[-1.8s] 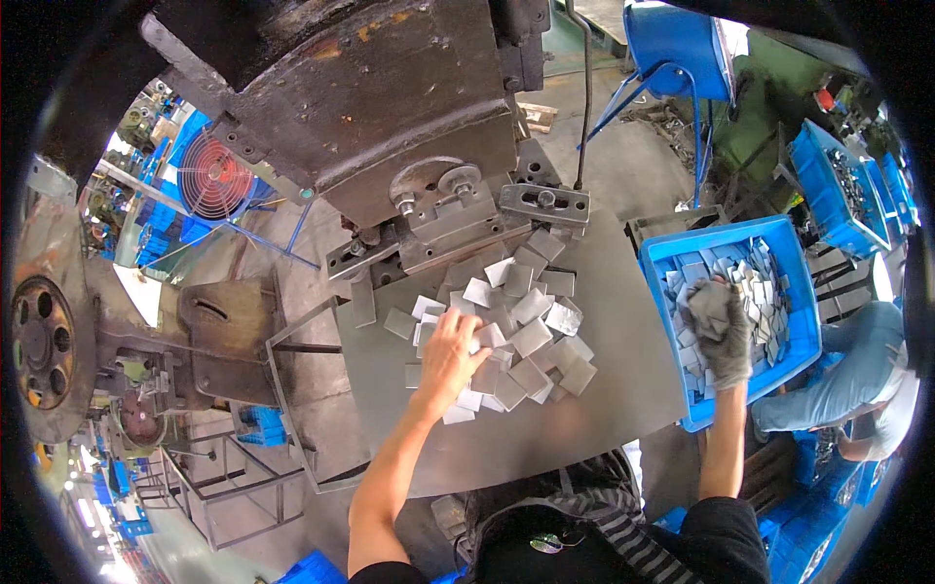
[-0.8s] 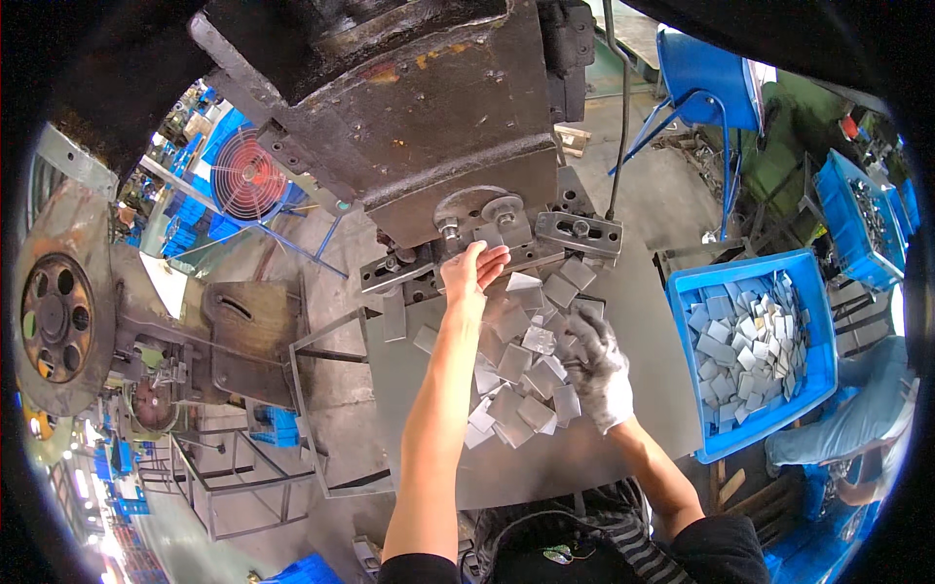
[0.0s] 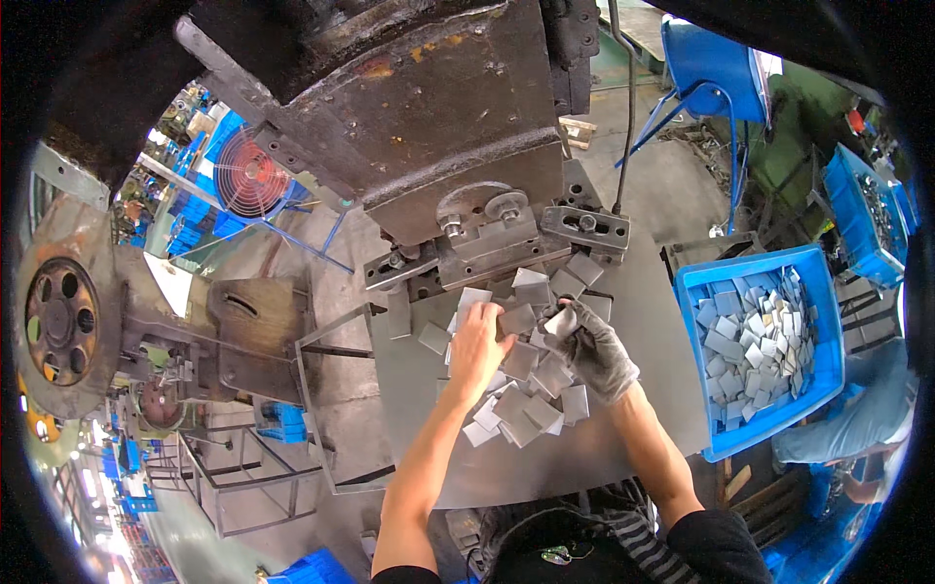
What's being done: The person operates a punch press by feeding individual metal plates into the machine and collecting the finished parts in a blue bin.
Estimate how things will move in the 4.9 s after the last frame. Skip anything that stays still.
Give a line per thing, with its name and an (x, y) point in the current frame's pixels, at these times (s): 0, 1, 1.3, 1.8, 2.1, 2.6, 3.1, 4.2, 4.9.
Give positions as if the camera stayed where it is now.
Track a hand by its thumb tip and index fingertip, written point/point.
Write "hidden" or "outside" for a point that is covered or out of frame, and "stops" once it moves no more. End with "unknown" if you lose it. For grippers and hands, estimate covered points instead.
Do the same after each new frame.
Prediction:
small metal plate: (475, 304) (493, 237) (536, 284) (565, 340) (562, 341) (566, 341) (554, 323) hidden hidden
small metal plate: hidden hidden hidden (495, 314) (483, 242) (494, 230) (564, 340) (571, 346) (568, 333)
small metal plate: hidden hidden hidden hidden (496, 299) (496, 299) (497, 298) (492, 233) (545, 293)
left hand: (511, 335)/(499, 310) (484, 237)/(487, 243) (512, 286)/(513, 291) (484, 319)/(478, 309) (477, 252)/(482, 256) (486, 236)/(491, 242) (497, 310)/(493, 292) (486, 236)/(490, 242) (523, 304)/(518, 305)
right hand: (580, 307)/(565, 303) (581, 321)/(567, 313) (594, 301)/(564, 302) (591, 313)/(569, 315) (584, 318)/(561, 319) (585, 320)/(566, 318) (594, 302)/(560, 305) (586, 316)/(566, 318) (600, 305)/(566, 303)

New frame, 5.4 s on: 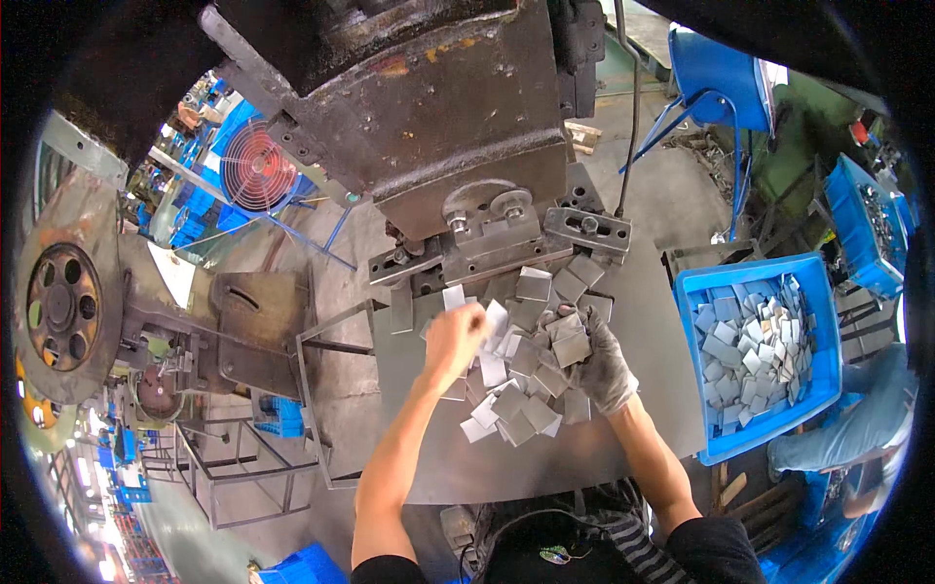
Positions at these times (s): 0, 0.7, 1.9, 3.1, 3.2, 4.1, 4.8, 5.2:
small metal plate: (494, 318) (496, 232) (571, 346) (571, 343) (572, 346) stops
small metal plate: hidden hidden (490, 329) (547, 292) (564, 319) (561, 326) (566, 319) hidden
small metal plate: (533, 285) (533, 285) (533, 285) (535, 283) (535, 283) (496, 231) (548, 287) (567, 329)
left hand: (487, 325)/(477, 323) (491, 234)/(496, 241) (496, 330)/(481, 321) (518, 282)/(519, 288) (521, 291)/(519, 274) (489, 235)/(493, 244) (527, 287)/(527, 288) (515, 284)/(512, 276)

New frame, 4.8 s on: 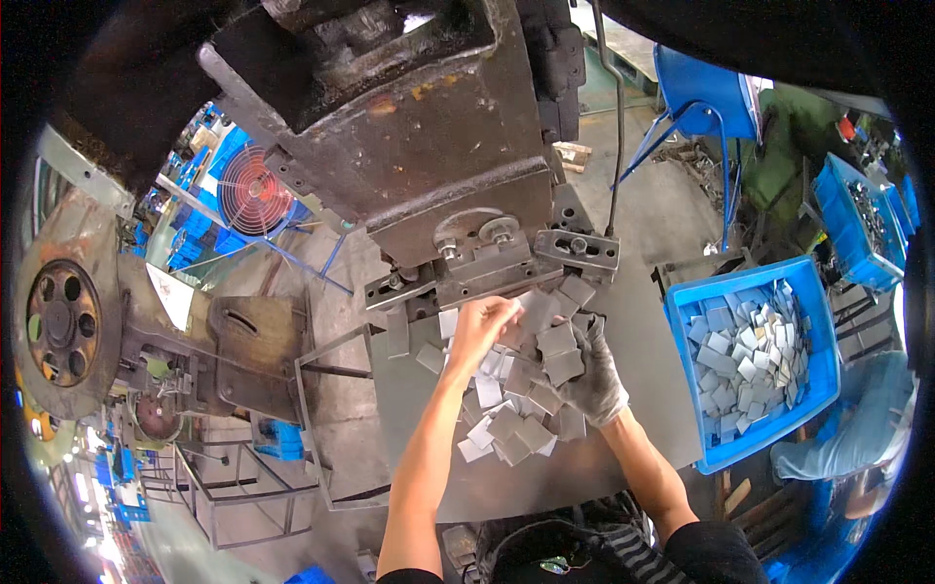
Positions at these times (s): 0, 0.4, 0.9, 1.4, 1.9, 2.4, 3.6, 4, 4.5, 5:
small metal plate: (538, 310) (558, 350) (556, 349) (556, 352) (566, 342) (589, 339) hidden hidden hidden hidden
small metal plate: hidden (515, 302) (486, 256) (485, 266) (581, 396) (600, 392) hidden hidden hidden hidden
small metal plate: hidden hidden hidden hidden hidden (502, 368) (485, 267) (558, 340) (569, 354) (567, 353)
small metal plate: hidden hidden hidden hidden hidden hidden (503, 361) (507, 358) (481, 269) (488, 256)
left hand: (517, 310)/(518, 311) (506, 307)/(502, 299) (477, 262)/(482, 266) (474, 262)/(482, 268) (517, 392)/(514, 362) (506, 388)/(503, 353) (475, 264)/(478, 269) (507, 361)/(495, 353) (474, 276)/(484, 286) (483, 261)/(488, 266)
right hand: (592, 324)/(565, 324) (588, 328)/(561, 330) (585, 328)/(561, 329) (582, 330)/(557, 334) (602, 325)/(564, 322) (625, 324)/(593, 322) (619, 352)/(607, 345) (572, 315)/(550, 315) (575, 331)/(562, 333) (573, 330)/(562, 331)

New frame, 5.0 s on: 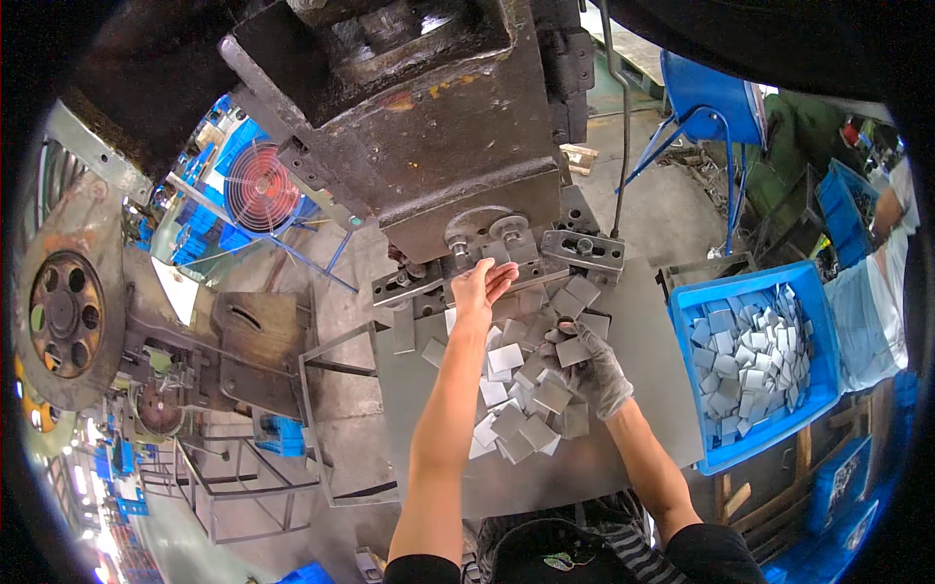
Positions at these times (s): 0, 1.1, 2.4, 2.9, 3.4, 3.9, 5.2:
small metal plate: (497, 255) (575, 357) hidden hidden hidden hidden hidden
small metal plate: hidden (495, 268) (572, 350) (571, 353) (571, 351) (569, 354) hidden
small metal plate: hidden hidden hidden hidden (477, 349) (496, 256) (568, 360)
left hand: (491, 260)/(496, 265) (488, 277)/(494, 287) (506, 372)/(500, 362) (507, 381)/(499, 351) (488, 346)/(480, 337) (489, 263)/(497, 268) (470, 291)/(473, 302)

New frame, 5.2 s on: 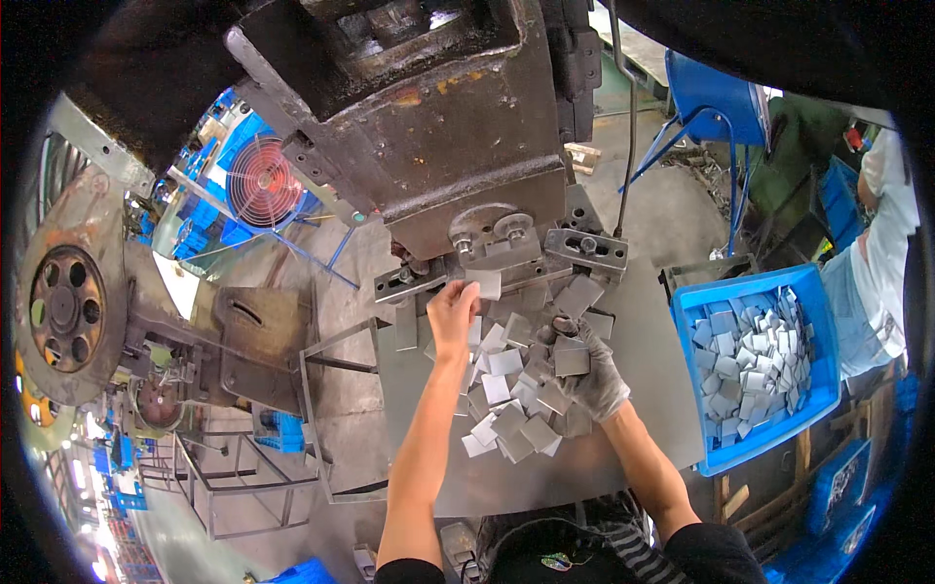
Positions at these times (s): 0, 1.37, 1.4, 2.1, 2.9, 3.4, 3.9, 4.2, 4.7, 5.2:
small metal plate: (484, 285) (499, 260) (498, 260) (630, 332) (581, 347) (582, 345) hidden hidden hidden hidden
small metal plate: hidden hidden hidden (518, 330) (500, 255) (498, 259) (583, 347) stops
small metal plate: hidden hidden hidden hidden hidden hidden hidden (490, 324) (498, 255) (497, 253)
left hand: (474, 287)/(477, 298) (499, 259)/(511, 265) (498, 260)/(510, 267) (517, 350)/(523, 318) (491, 261)/(500, 267) (489, 257)/(499, 264) (517, 355)/(513, 324) (504, 352)/(494, 330) (493, 263)/(498, 272) (489, 255)/(493, 263)
right hand: (577, 325)/(564, 327) (577, 329)/(563, 330) (579, 329)/(562, 330) (635, 319)/(630, 308) (582, 331)/(577, 325) (588, 327)/(578, 324) (599, 320)/(578, 321) (596, 325)/(580, 322) (593, 327)/(573, 325) (592, 327)/(573, 325)

